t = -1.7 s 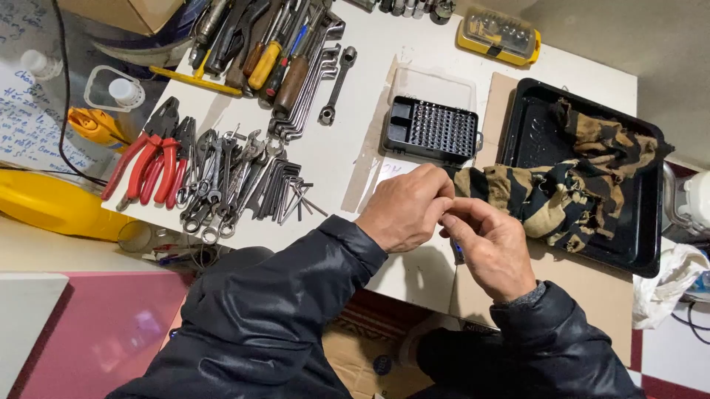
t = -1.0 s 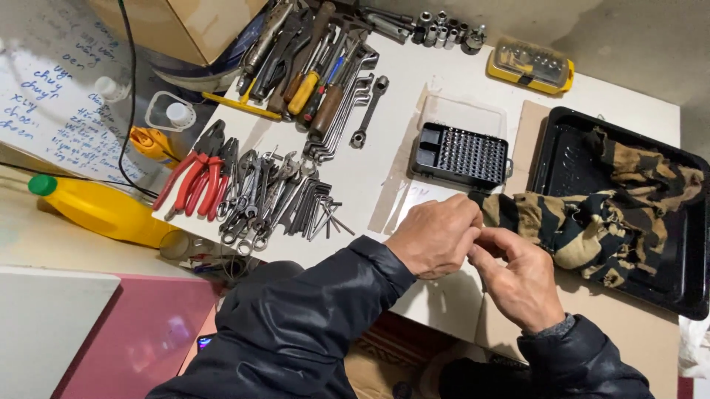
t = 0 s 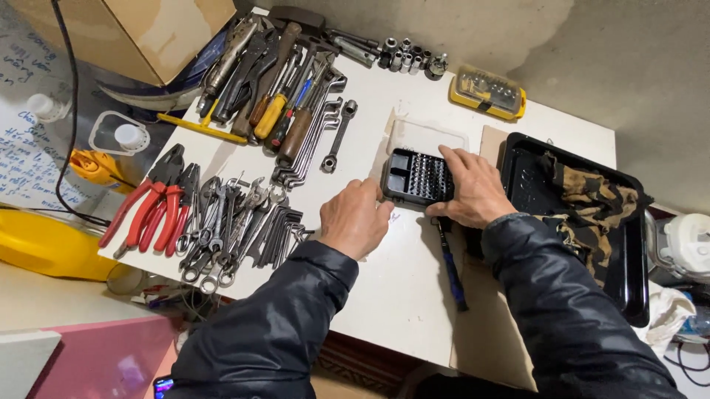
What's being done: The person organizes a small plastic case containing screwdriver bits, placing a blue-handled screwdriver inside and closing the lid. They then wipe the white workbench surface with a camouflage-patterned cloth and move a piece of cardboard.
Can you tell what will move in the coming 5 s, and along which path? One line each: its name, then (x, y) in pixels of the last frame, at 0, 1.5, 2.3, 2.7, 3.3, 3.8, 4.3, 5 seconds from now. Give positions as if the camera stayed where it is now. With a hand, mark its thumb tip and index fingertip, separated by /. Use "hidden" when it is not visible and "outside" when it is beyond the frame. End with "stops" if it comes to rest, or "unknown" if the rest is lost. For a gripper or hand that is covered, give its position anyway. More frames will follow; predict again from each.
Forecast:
black bit case with clear lid: (424, 177) (427, 173) (427, 173) (427, 173) (427, 173) (427, 173) (427, 173) (412, 198)
blue-handled screwdriver: (450, 266) (450, 266) (450, 268) (445, 243) (410, 204) (402, 234) (406, 256) (393, 253)
camouflage cloth: (579, 242) (562, 239) (585, 256) (515, 295) (451, 242) (566, 203) (562, 226) (562, 226)
small metal screwdriver bit: hidden (440, 223) (439, 227) (458, 206) (420, 150) (419, 215) (431, 254) (434, 247)
left hand: (388, 205)/(376, 198) (393, 210)/(380, 191) (469, 275)/(435, 284) (450, 247)/(426, 255) (411, 215)/(393, 227) (378, 248)/(376, 251) (379, 251)/(377, 260) (392, 199)/(360, 200)
right hand: (425, 212)/(441, 146) (492, 243)/(496, 226) (589, 274)/(607, 236) (527, 325)/(536, 266) (466, 239)/(459, 206) (604, 225)/(619, 201) (457, 214)/(486, 172) (434, 232)/(451, 169)

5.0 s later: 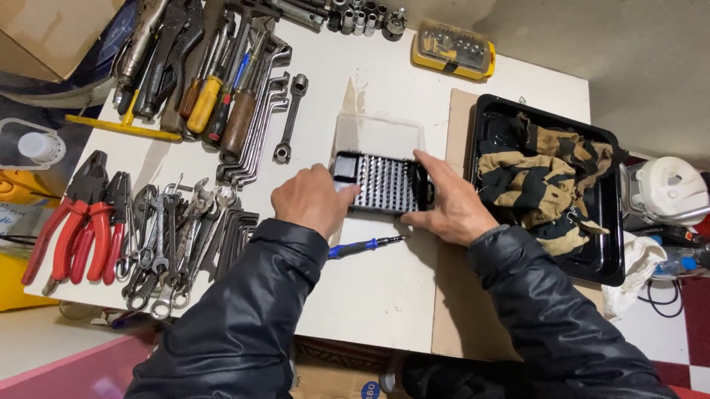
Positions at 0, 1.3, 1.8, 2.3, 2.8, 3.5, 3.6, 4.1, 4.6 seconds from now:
blue-handled screwdriver: (364, 246) (382, 244) (344, 247) (350, 248) (357, 249) stops
small metal screwdriver bit: (406, 236) (401, 243) (406, 247) (407, 231) (415, 235) (424, 222) (424, 221) hidden hidden
left hand: (356, 188)/(323, 192) (374, 246)/(365, 239) (376, 244)/(373, 251) (397, 219)/(393, 236) (407, 229)/(411, 231) (370, 177)/(373, 172) (369, 176)/(371, 171) (351, 180)/(344, 160) (345, 185)/(336, 175)
right hand: (405, 220)/(417, 148) (405, 245)/(412, 247) (418, 241)/(414, 240) (417, 238)/(415, 236) (420, 231)/(414, 227) (431, 224)/(427, 222) (430, 224)/(426, 221) (406, 187)/(406, 183) (389, 175)/(385, 175)

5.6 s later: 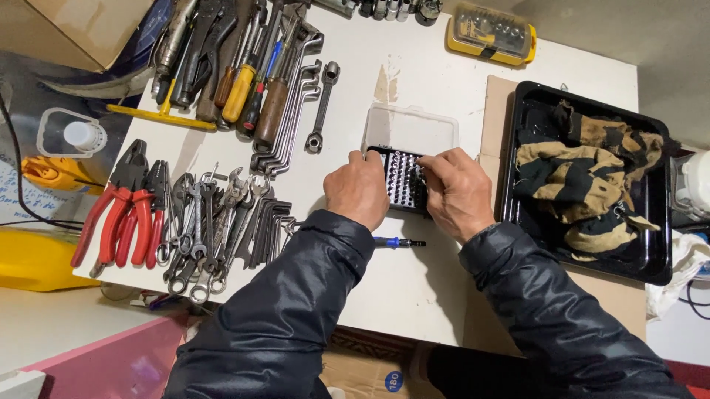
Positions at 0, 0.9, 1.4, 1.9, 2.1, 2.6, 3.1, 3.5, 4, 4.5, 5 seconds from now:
left hand: (372, 183)/(369, 169) (388, 180)/(365, 154) (390, 183)/(367, 155) (369, 138)/(374, 161) (378, 157)/(362, 153) (386, 177)/(363, 156) (389, 172)/(370, 148) (386, 188)/(364, 154) (384, 186)/(346, 153) (393, 187)/(361, 169) (396, 168)/(365, 167)
right hand: (431, 168)/(420, 167) (466, 143)/(477, 137) (455, 145)/(461, 123) (464, 169)/(464, 152) (451, 196)/(456, 167) (436, 213)/(441, 177) (445, 205)/(455, 165) (430, 212)/(427, 188) (421, 211)/(434, 174) (425, 222)/(425, 176) (435, 227)/(431, 169)

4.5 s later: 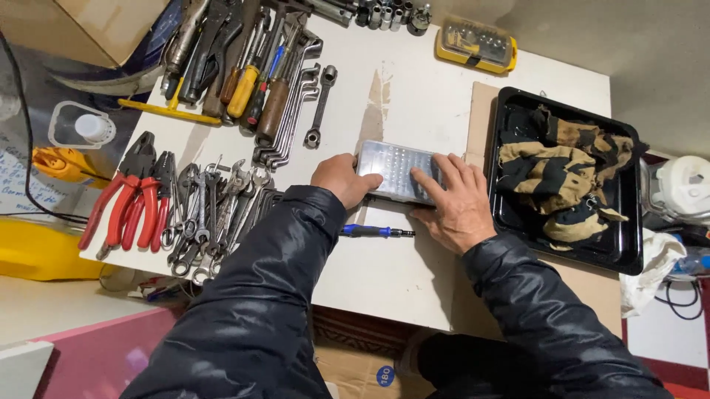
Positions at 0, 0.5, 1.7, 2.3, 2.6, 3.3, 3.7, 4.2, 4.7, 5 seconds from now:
black bit case with clear lid: (401, 174) (407, 176) (408, 170) (404, 174) (409, 170) (404, 168) (416, 177) stops
blue-handled screwdriver: (374, 231) (374, 231) (374, 231) (374, 231) (374, 231) (374, 231) (374, 231) (372, 229) (410, 175) (408, 159)
left hand: (383, 178)/(355, 163) (386, 159)/(358, 161) (392, 157)/(355, 161) (398, 199)/(358, 176) (381, 198)/(368, 142) (381, 203)/(368, 135) (400, 196)/(374, 142) (386, 169)/(372, 148) (395, 154)/(393, 152) (391, 160)/(394, 149)
right hand: (413, 213)/(413, 169) (422, 217)/(419, 163) (435, 172)/(446, 164) (415, 191)/(431, 159) (401, 192)/(406, 177) (410, 189)/(411, 173) (467, 152)/(473, 144) (395, 237)/(386, 229) (432, 185)/(430, 173) (433, 167)/(429, 157)

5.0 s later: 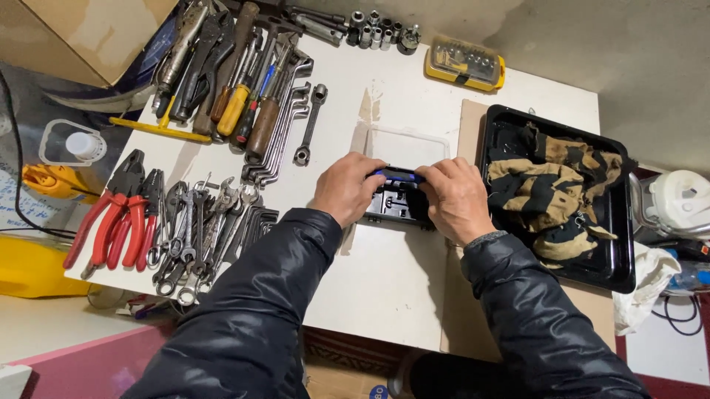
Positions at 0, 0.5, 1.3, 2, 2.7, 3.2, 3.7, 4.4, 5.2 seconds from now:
blue-handled screwdriver: (397, 175) (399, 172) (400, 147) (406, 176) (406, 175) (409, 178) (409, 179) (410, 181) hidden
left hand: (381, 177)/(383, 165) (375, 174)/(374, 155) (367, 153)/(366, 147) (375, 172)/(378, 161) (371, 169)/(375, 162) (374, 170)/(378, 163) (375, 164)/(360, 147) (392, 170)/(379, 158) (400, 188)/(380, 149)
right hand: (423, 184)/(418, 174) (437, 182)/(432, 177) (476, 162)/(475, 152) (440, 182)/(440, 175) (443, 182)/(445, 175) (442, 185)/(445, 178) (456, 178)/(459, 167) (454, 163)/(451, 171) (414, 233)/(403, 165)

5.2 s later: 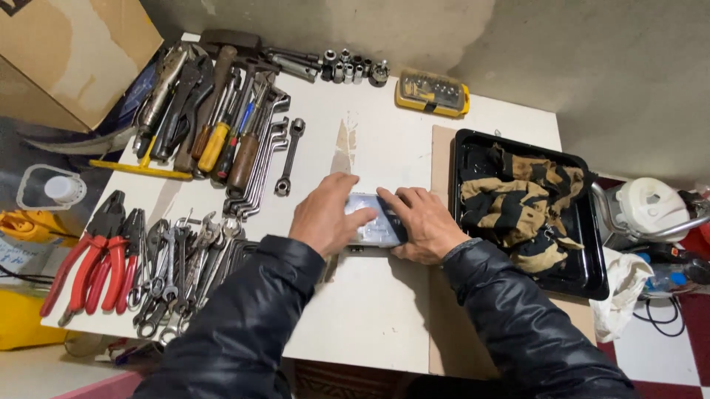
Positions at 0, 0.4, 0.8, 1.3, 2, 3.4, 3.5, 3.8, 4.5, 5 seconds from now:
black bit case with clear lid: (375, 221) (420, 129) (434, 83) (436, 74) (443, 79) stops
camouflage cloth: (516, 218) (516, 218) (516, 218) (516, 218) (516, 218) (414, 282) (411, 277) (402, 240) (388, 241) (486, 201)
left hand: (377, 213)/(357, 177) (420, 275)/(412, 241) (415, 272)/(412, 253) unknown
right hand: (396, 255)/(381, 190) (436, 167)/(436, 99) (444, 117)/(458, 64) (443, 104)/(445, 59) (506, 207)/(529, 159) (411, 303)/(407, 268) (398, 318)/(395, 279) (379, 260)/(385, 248) (382, 254)/(394, 218) (489, 229)/(500, 183)

